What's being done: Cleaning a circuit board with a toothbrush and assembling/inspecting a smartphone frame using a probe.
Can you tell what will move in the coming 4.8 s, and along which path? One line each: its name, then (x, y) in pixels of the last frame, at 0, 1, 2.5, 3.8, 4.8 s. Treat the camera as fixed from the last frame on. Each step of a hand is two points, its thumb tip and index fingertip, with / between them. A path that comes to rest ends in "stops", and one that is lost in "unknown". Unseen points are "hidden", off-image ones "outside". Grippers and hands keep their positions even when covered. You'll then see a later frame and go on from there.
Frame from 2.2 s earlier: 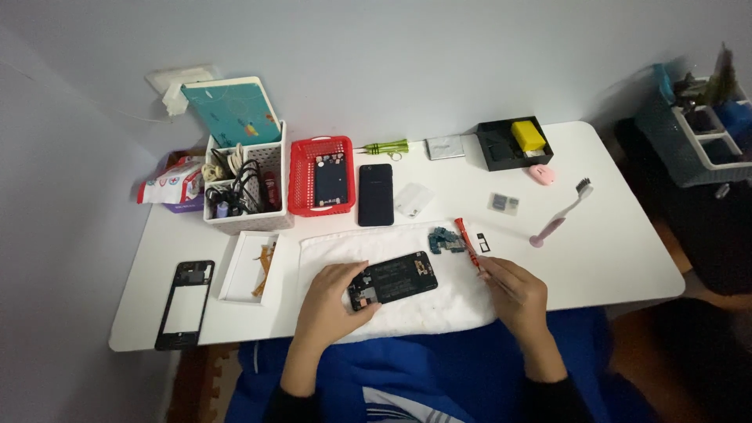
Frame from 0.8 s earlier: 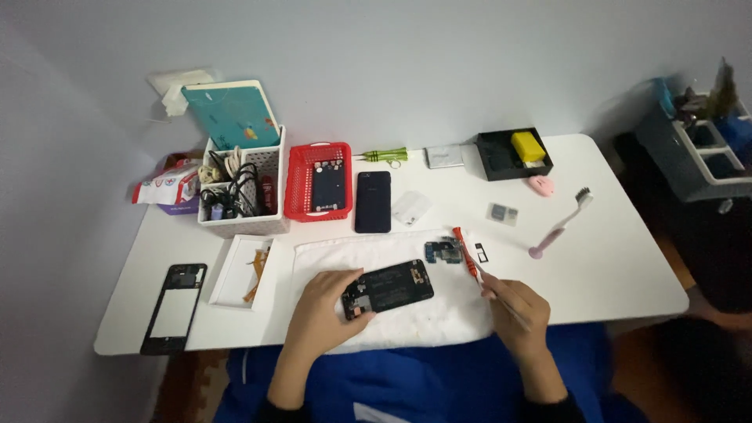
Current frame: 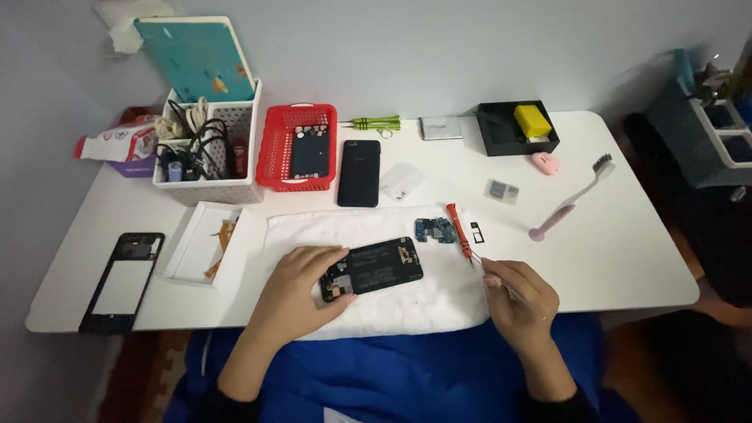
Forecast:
metal tweezers: (508, 286) (504, 287) (481, 294) (454, 321) (454, 313)
small blue-green circuit board: (441, 229) (441, 229) (440, 232) (419, 252) (411, 247)
right hand: (487, 267)/(483, 261) (487, 269)/(482, 263) (474, 283)/(475, 279) (435, 314)/(440, 308) (446, 309)/(432, 301)

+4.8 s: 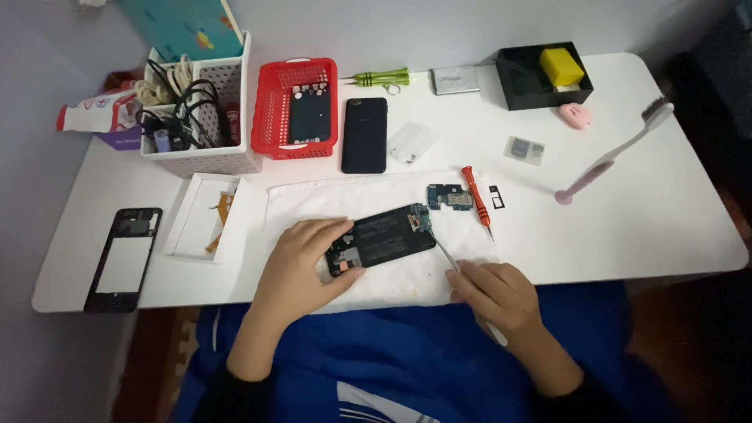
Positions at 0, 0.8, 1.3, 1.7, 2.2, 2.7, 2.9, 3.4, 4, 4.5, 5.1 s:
metal tweezers: (469, 288) (477, 290) (483, 287) (485, 286) (504, 267) (471, 241) (471, 250) (461, 258) (497, 248) (490, 255) (496, 261)
left hand: (358, 271)/(353, 222) (357, 271)/(353, 221) (357, 271)/(355, 223) (358, 270)/(353, 223) (361, 269)/(353, 221) (394, 265)/(367, 209) (393, 268)/(368, 213) (389, 269)/(370, 216) (411, 257)/(389, 213) stops
right hand: (460, 283)/(445, 275) (464, 284)/(451, 268) (468, 287)/(459, 268) (473, 288)/(465, 269) (495, 257)/(487, 248) (465, 229)/(457, 226) (461, 236)/(457, 235) (449, 239)/(443, 239) (492, 234)/(481, 237) (480, 239)/(470, 242) (480, 249)/(474, 251)

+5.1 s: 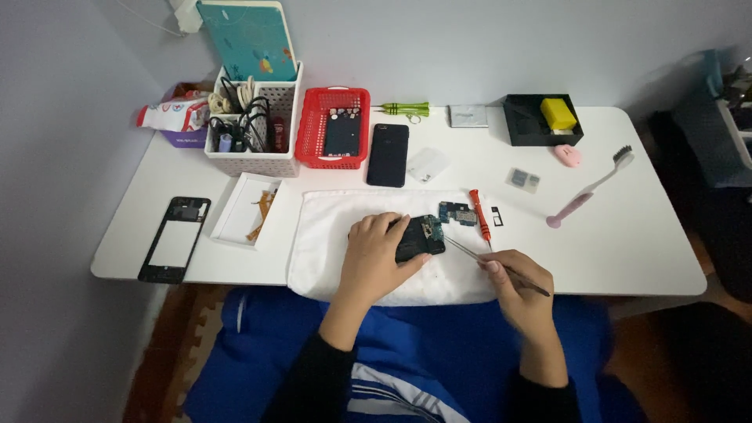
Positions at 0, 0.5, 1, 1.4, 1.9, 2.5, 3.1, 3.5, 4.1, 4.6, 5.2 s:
metal tweezers: (497, 266) (488, 264) (489, 255) (477, 253) (482, 259) (493, 258) (487, 264) (485, 264) (481, 266) (471, 265) (466, 277)
right hand: (485, 254)/(479, 257) (477, 254)/(471, 255) (478, 247)/(476, 242) (465, 240)/(462, 237) (477, 246)/(468, 249) (488, 246)/(478, 249) (479, 251)/(472, 257) (476, 251)/(467, 256) (472, 253)/(465, 255) (460, 255)/(455, 255) (457, 267)/(451, 263)

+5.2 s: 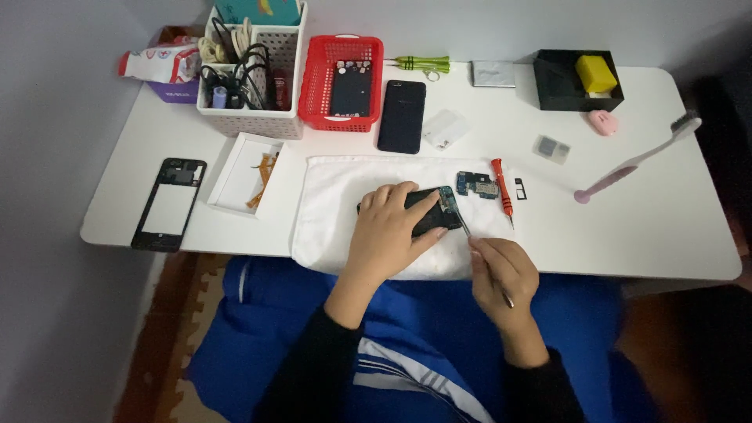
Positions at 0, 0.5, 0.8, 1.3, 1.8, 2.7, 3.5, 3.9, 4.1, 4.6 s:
metal tweezers: (484, 257) (483, 257) (482, 257) (481, 258) (486, 256) (482, 258) (494, 262) (495, 269) (491, 269) (487, 267)
right hand: (474, 246)/(469, 242) (473, 244)/(468, 241) (470, 246)/(467, 243) (468, 245)/(465, 244) (475, 243)/(469, 242) (470, 247)/(466, 246) (489, 246)/(482, 241) (489, 260)/(484, 256) (483, 261)/(483, 255) (479, 261)/(480, 254)

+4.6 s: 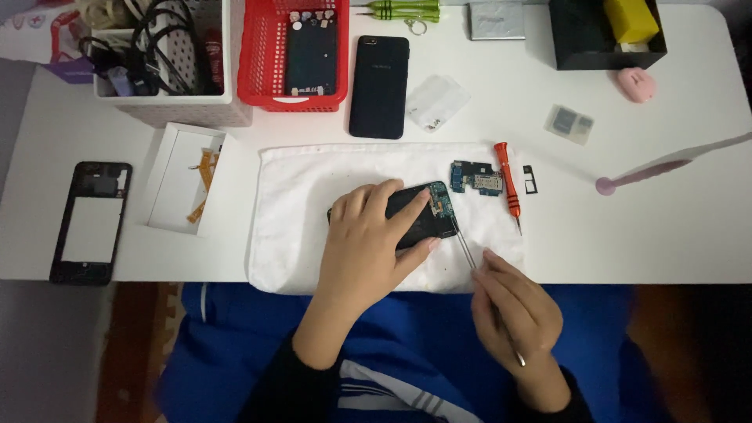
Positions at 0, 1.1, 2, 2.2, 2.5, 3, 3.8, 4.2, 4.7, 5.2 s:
metal tweezers: (488, 290) (483, 289) (479, 291) (477, 290) (475, 291) (478, 289) (476, 290) (476, 290) (476, 292) (514, 295)
right hand: (477, 281)/(479, 274) (471, 286)/(463, 285) (465, 283)/(464, 282) (462, 281)/(461, 281) (460, 289)/(458, 281) (462, 285)/(459, 279) (455, 287)/(461, 280) (457, 288)/(458, 282) (457, 287)/(457, 281) (504, 277)/(509, 278)

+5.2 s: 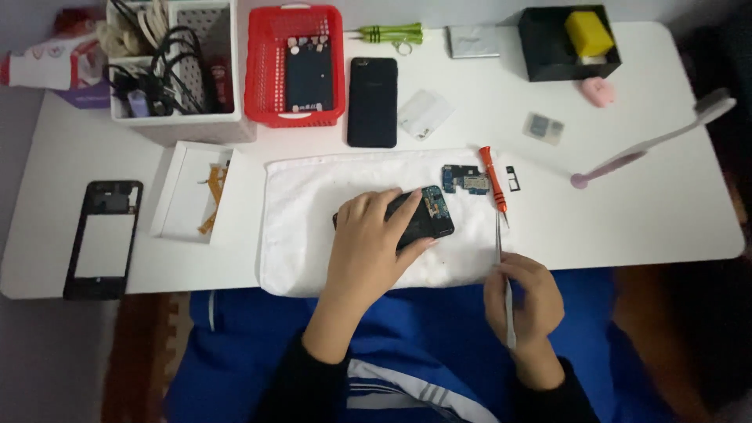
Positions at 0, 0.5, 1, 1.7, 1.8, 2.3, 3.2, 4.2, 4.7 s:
black opened smartphone frame: (395, 220) (388, 225) (340, 243) (390, 236) (394, 233) (402, 233) (393, 236) (396, 237) (394, 242)
metal tweezers: (505, 282) (495, 281) (495, 284) (492, 284) (492, 283) (488, 277) (481, 253) (495, 236) (495, 231)
small blue-green circuit board: (436, 202) (407, 201) (351, 202) (350, 210) (352, 209) hidden hidden hidden hidden
left hand: (433, 240)/(417, 193) (416, 241)/(381, 189) (359, 281)/(314, 224) (411, 324)/(415, 289) (419, 323)/(425, 286) (440, 284)/(405, 193) (434, 276)/(392, 205) (432, 275)/(390, 200) (431, 283)/(390, 205)
right hand: (495, 267)/(499, 267) (479, 281)/(473, 274) (486, 278)/(486, 265) (483, 277)/(483, 264) (482, 277)/(484, 264) (475, 276)/(479, 261) (474, 250)/(473, 240) (481, 231)/(491, 218) (486, 233)/(495, 221)

